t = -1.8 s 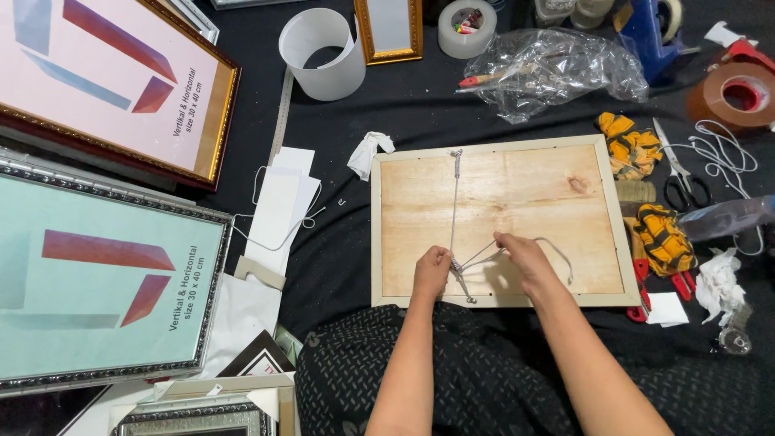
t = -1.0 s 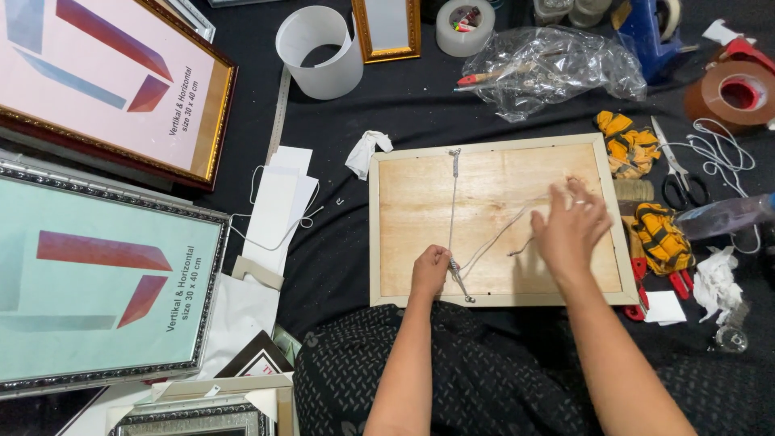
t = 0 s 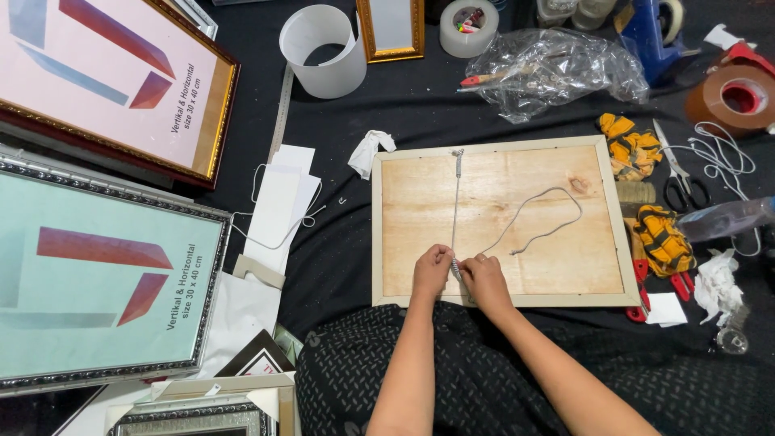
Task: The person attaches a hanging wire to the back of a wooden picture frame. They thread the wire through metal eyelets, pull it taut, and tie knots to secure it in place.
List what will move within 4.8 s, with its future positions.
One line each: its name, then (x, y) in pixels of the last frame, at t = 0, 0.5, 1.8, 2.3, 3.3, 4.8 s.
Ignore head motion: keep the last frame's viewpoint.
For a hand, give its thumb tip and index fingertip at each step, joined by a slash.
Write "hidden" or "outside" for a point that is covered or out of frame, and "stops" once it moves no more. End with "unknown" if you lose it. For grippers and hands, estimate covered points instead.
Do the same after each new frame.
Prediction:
right hand: (460, 272)/(461, 270) (457, 281)/(456, 273) (510, 227)/(509, 239) (560, 177)/(559, 192) (465, 270)/(467, 268) (468, 277)/(473, 277)

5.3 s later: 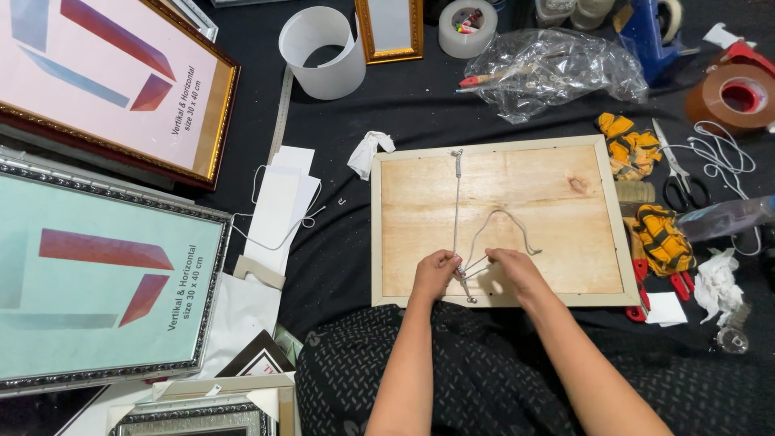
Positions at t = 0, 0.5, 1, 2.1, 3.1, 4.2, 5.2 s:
right hand: (487, 250)/(486, 254) (553, 210)/(549, 221) (526, 230)/(540, 206) (463, 265)/(463, 266) (466, 264)/(469, 263) (461, 274)/(469, 273) (537, 204)/(538, 217)

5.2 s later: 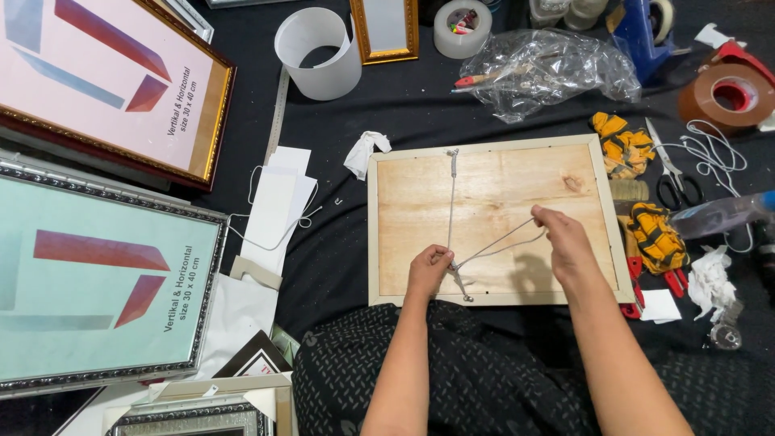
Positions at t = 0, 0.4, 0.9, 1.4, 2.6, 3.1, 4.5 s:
right hand: (533, 206)/(534, 218) (526, 226)/(544, 197) (464, 275)/(465, 271) (463, 272)/(465, 271) (463, 276)/(467, 280) (481, 252)/(484, 262) (463, 271)/(466, 270)

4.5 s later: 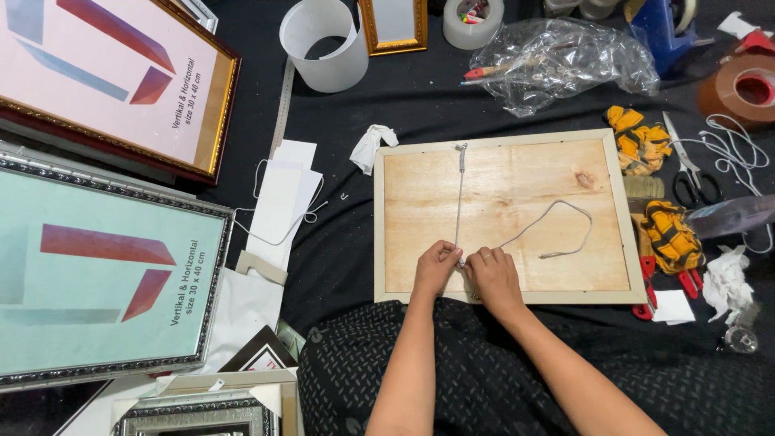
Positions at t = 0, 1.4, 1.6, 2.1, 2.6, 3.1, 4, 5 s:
right hand: (468, 266)/(471, 266) (467, 274)/(471, 275) (469, 272)/(475, 275) (480, 253)/(477, 260) (559, 208)/(558, 225) (491, 253)/(487, 245) (467, 272)/(469, 271) (467, 276)/(473, 277)

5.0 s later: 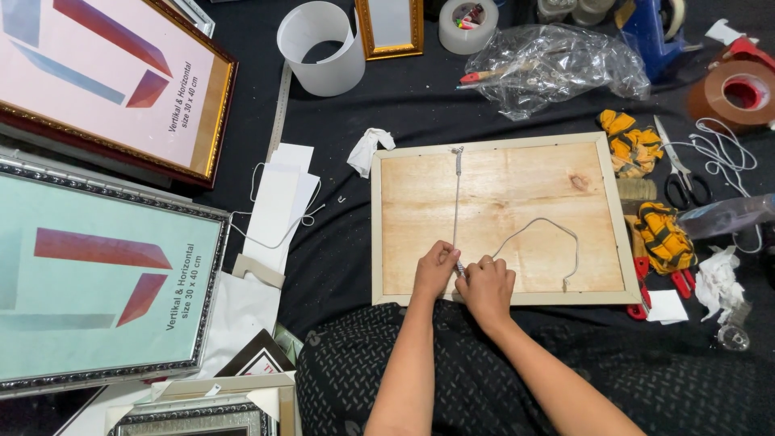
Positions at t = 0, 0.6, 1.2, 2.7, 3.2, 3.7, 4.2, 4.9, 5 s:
right hand: (464, 279)/(470, 280) (465, 275)/(465, 277) (523, 226)/(525, 230) (462, 279)/(464, 279) (463, 272)/(462, 271) (469, 271)/(472, 269) (468, 274)/(468, 275) (465, 278)/(472, 280) (468, 278)/(472, 281)

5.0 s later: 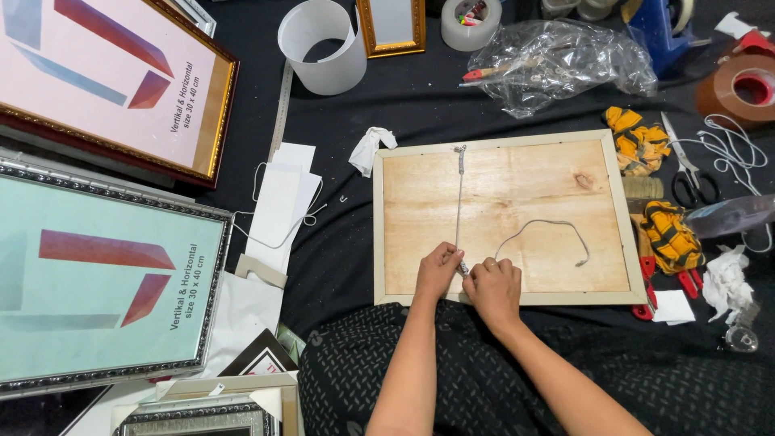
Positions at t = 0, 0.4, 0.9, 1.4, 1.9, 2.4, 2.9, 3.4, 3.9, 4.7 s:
grey hanging cord: (464, 268) (465, 268) (466, 269) (464, 274) (461, 269) (462, 268) (462, 268) (463, 268) (464, 264) (479, 242)
left hand: (464, 253)/(462, 257) (464, 251)/(462, 254) (459, 251)/(459, 256) (459, 253)/(459, 257) (460, 252)/(460, 256) (463, 252)/(462, 256) (464, 253)/(462, 255) (464, 253)/(464, 256) (460, 253)/(457, 253) (476, 263)/(461, 273)
right hand: (471, 278)/(475, 281) (476, 266)/(476, 273) (535, 235)/(530, 245) (523, 250)/(530, 231) (467, 277)/(470, 276) (470, 274)/(474, 270) (465, 275)/(466, 277) (456, 284)/(465, 282) (461, 277)/(463, 274) (474, 249)/(475, 248)

